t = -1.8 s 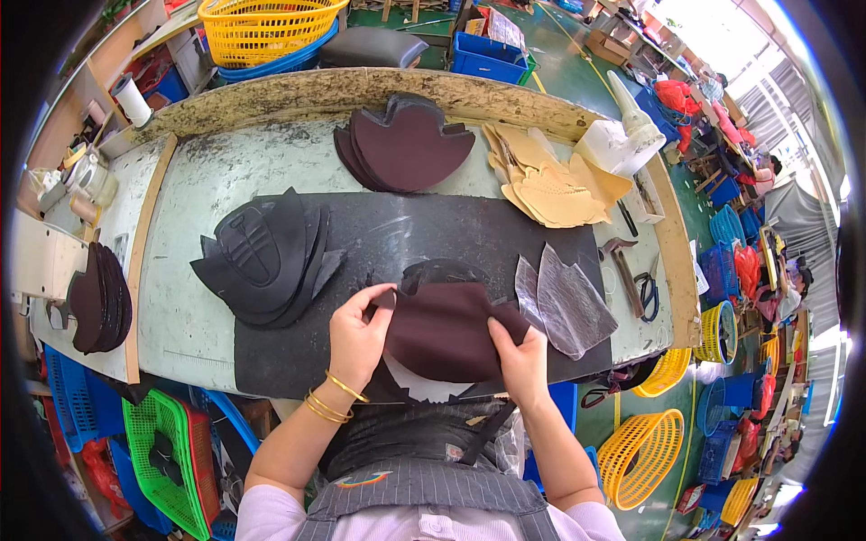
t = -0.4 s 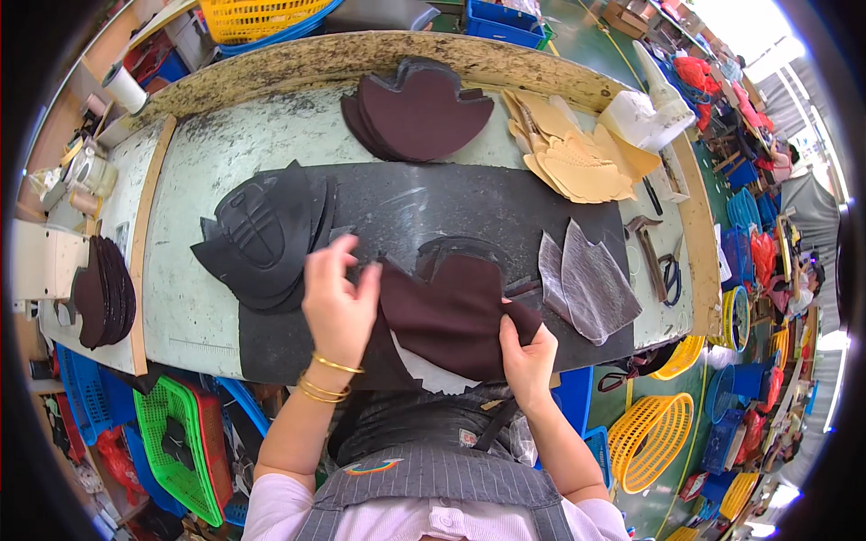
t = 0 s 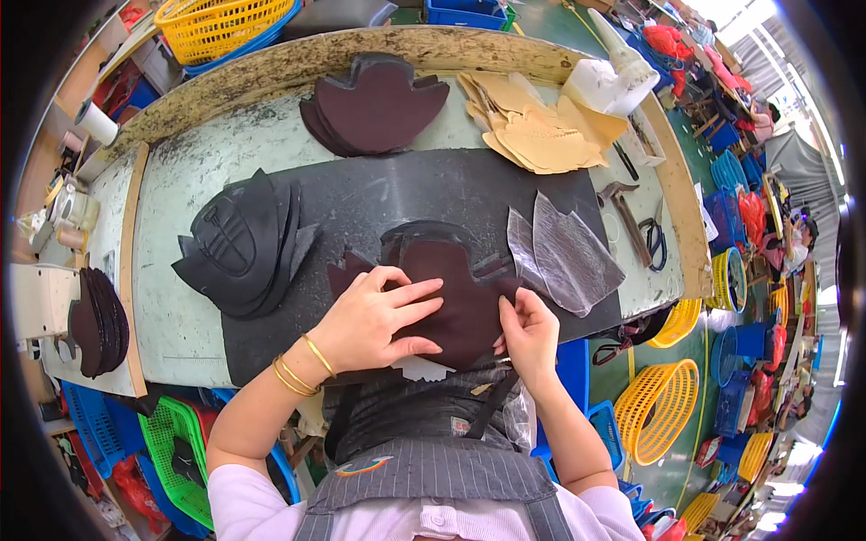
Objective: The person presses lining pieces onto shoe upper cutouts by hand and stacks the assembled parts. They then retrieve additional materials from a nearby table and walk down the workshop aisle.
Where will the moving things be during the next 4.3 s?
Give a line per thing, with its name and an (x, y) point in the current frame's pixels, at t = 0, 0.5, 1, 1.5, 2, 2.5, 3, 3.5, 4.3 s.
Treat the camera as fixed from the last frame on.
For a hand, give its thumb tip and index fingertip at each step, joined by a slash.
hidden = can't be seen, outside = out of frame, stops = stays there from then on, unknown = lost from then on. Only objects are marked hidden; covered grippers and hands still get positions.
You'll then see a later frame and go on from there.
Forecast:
maroon fabric lining: (444, 300) (430, 302) (428, 293) (431, 287) (447, 274) (433, 297) (428, 298) (426, 293) (417, 318)
left hand: (430, 352)/(434, 304) (368, 337)/(400, 313) (387, 323)/(394, 311) (389, 295)/(391, 289) (441, 320)/(448, 280) (418, 368)/(424, 332) (390, 351)/(404, 329) (399, 341)/(409, 314) (370, 330)/(375, 306)
right hand: (501, 302)/(500, 298) (471, 359)/(478, 314) (464, 378)/(460, 307) (472, 335)/(458, 299) (479, 308)/(479, 311) (467, 356)/(453, 323) (463, 360)/(448, 331) (448, 356)/(448, 332) (469, 368)/(452, 338)

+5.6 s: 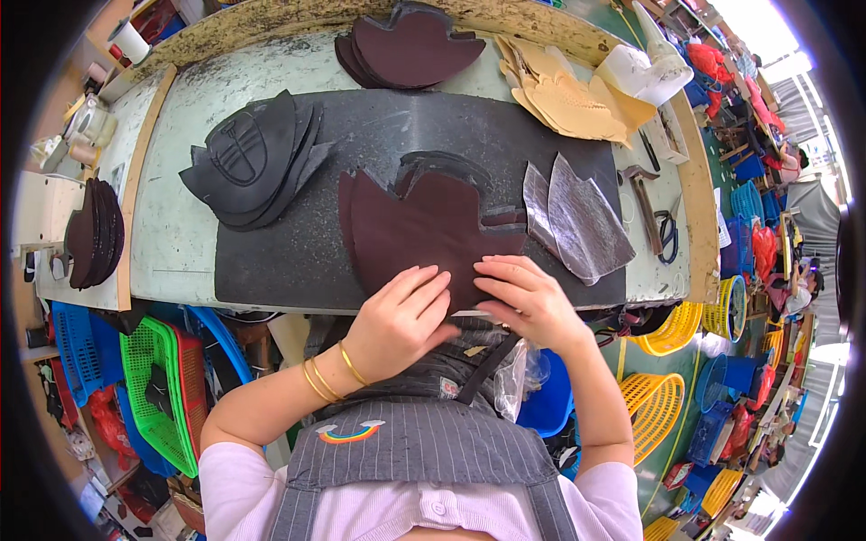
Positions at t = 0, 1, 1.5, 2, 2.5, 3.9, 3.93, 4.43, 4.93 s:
maroon fabric lining: (426, 237) (432, 219) (411, 220) (400, 223) (402, 225) (433, 211) (434, 222) (414, 202) (393, 202)
white serrated toe reinforcement: hidden (457, 284) (454, 283) (456, 291) (451, 296) (440, 279) (439, 278) (423, 285) (446, 280)
left hand: (446, 324)/(450, 297) (441, 257)/(436, 253) (435, 246)/(428, 245) (443, 253)/(436, 252) (451, 255)/(444, 247) (430, 256)/(428, 252) (430, 254)/(428, 249) (441, 249)/(443, 247) (454, 244)/(469, 190)
right hand: (489, 307)/(485, 281) (483, 278)/(495, 267) (477, 267)/(489, 265) (480, 281)/(490, 274) (476, 281)/(474, 269) (479, 303)/(472, 269) (478, 304)/(471, 270) (462, 292)/(475, 263) (456, 274)/(474, 262)

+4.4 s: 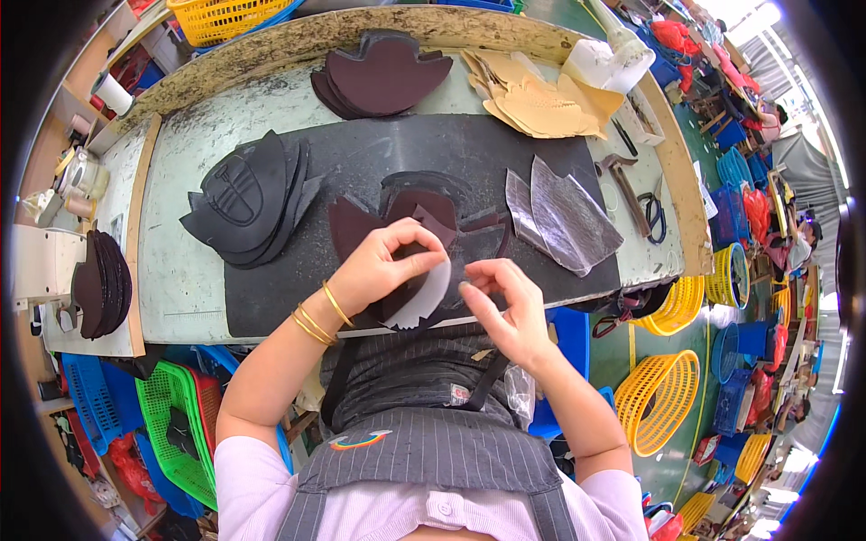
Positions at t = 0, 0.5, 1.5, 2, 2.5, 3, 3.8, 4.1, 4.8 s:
maroon fabric lining: (406, 220) (396, 225) (417, 238) (405, 251) (416, 215) (376, 69) (383, 70) stops
black shoe upper cutout: (422, 185) (422, 185) (422, 185) (400, 185) (419, 153) (371, 29) hidden hidden hidden
white serrated toe reinforcement: (425, 295) (448, 290) hidden hidden hidden hidden hidden hidden hidden
black shoe upper cutout: (237, 193) (237, 193) (237, 193) (237, 193) (237, 193) (232, 202) (318, 181) (398, 221) (416, 224)
black shoe upper cutout: hidden hidden hidden hidden hidden hidden (260, 179) (264, 196) (271, 195)
left hand: (438, 260)/(439, 259) (448, 254)/(456, 203) (458, 302)/(457, 250) (365, 242)/(343, 223) (394, 198)/(386, 181) (306, 218)/(270, 196) (255, 196)/(257, 183) (196, 190)/(196, 196) (464, 171)/(458, 147)
right hand: (462, 298)/(470, 269) (455, 283)/(471, 269) (492, 238)/(506, 234) (408, 247)/(423, 186) (434, 297)/(417, 226) (379, 117)/(378, 95) (328, 208)/(339, 218) (453, 263)/(463, 282) (503, 189)/(508, 151)

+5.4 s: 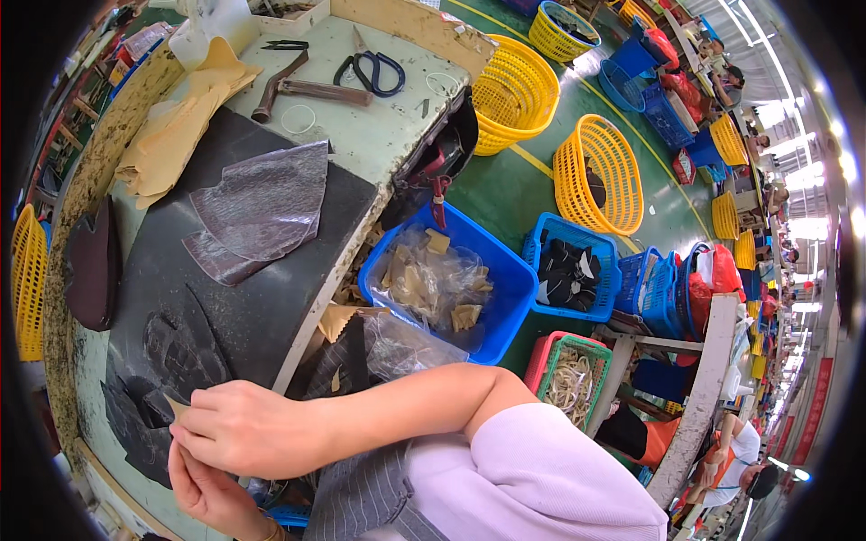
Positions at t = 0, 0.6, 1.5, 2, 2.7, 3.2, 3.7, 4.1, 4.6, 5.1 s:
white serrated toe reinforcement: (177, 407) (285, 393) (199, 404) (198, 414) stops
maroon fabric lining: (268, 200) (268, 200) (268, 200) (268, 200) (188, 239) (154, 392) (165, 408) (180, 376) (266, 387) (258, 422)
clear plastic backing film: hidden hidden hidden hidden hidden hidden (163, 379) (215, 325) (336, 316) hidden
left hand: (183, 454)/(173, 426) (248, 439)/(249, 433) (206, 408)/(200, 407) (183, 440)/(156, 423) (233, 349)/(205, 323) (179, 384)/(179, 361) (168, 413)/(185, 409) (202, 415)/(200, 424) (199, 403)/(216, 394) (313, 458)/(288, 445)
right hand: (216, 458)/(194, 434) (268, 321)/(260, 332) (221, 375)/(210, 353) (235, 379)/(201, 376) (214, 261)/(213, 258) (183, 374)/(159, 382) (183, 359)/(187, 364) (179, 308)/(192, 315) (342, 288)/(348, 292) (271, 343)/(252, 384)

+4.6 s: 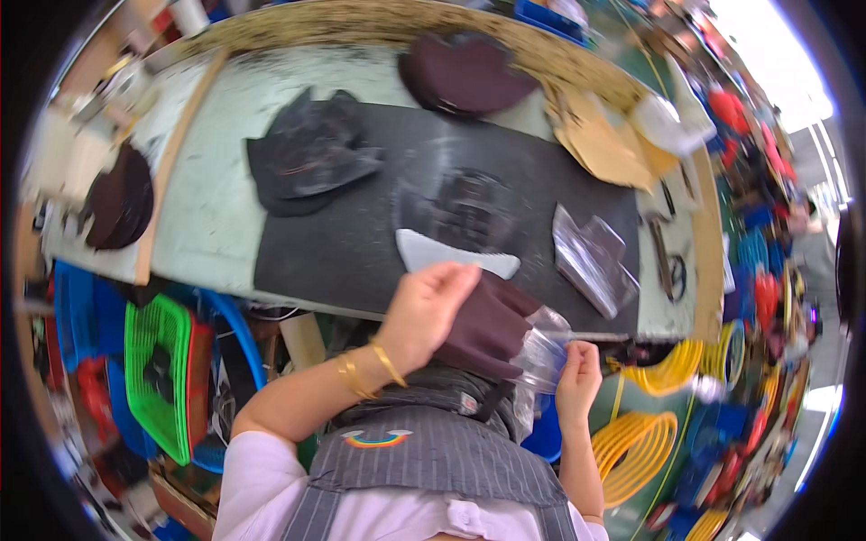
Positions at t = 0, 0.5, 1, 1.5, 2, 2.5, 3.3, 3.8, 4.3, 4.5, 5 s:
maroon fabric lining: (487, 325) (517, 352) (563, 318) (529, 300) (474, 270) (473, 266) (463, 236) (462, 238) (462, 228) stops
left hand: (474, 273)/(485, 287) (527, 411)/(536, 391) (483, 277)/(546, 283) (453, 247)/(475, 259) (416, 220)/(405, 215) (418, 225)/(422, 204) (416, 222)/(421, 205) (411, 228)/(418, 204) (462, 293)/(472, 246) (449, 298)/(471, 267) (457, 296)/(471, 274)
right hand: (572, 350)/(567, 354) (565, 334)/(525, 328) (620, 315)/(580, 284) (604, 304)/(560, 272) (536, 262)/(519, 252) (519, 248)/(514, 246) (507, 244)/(504, 230) (502, 246)/(501, 231) (521, 241)/(517, 239) (538, 249)/(532, 245) (516, 233)/(503, 241)

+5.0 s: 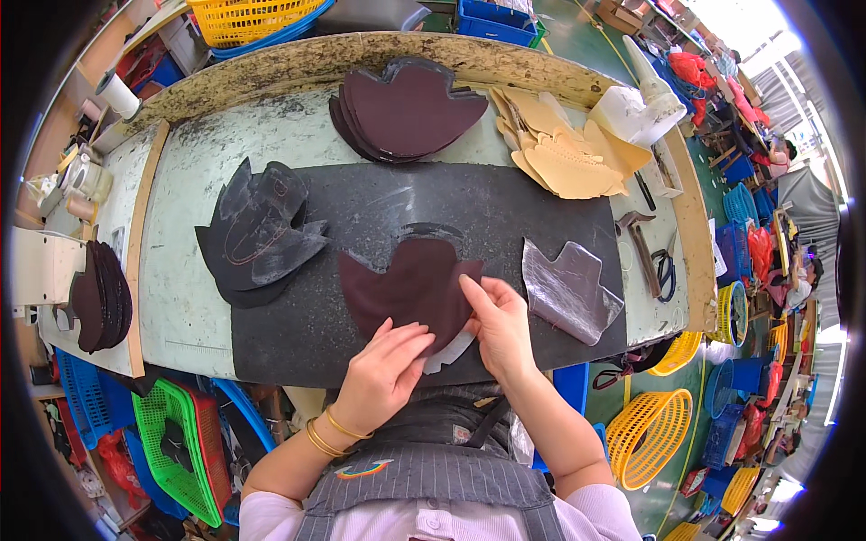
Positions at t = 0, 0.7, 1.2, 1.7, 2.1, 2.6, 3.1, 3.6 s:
black shoe upper cutout: (264, 225) (264, 225) (262, 227) (393, 251) (426, 284) (415, 286) stops
white serrated toe reinforcement: hidden hidden hidden hidden (571, 169) (547, 231) (413, 346) (440, 359)
left hand: (420, 360)/(428, 337) (418, 378)/(422, 361) (260, 304)/(234, 255) (386, 345)/(402, 315) (457, 330)/(454, 305) (468, 286)/(482, 265) (458, 385)/(474, 367) (486, 397)/(496, 384)
right hand: (470, 280)/(460, 286) (502, 278)/(509, 264) (372, 399)/(351, 329) (507, 217)/(510, 214) (567, 179)/(573, 174) (492, 292)/(502, 260) (483, 377)/(486, 374) (498, 387)/(505, 377)

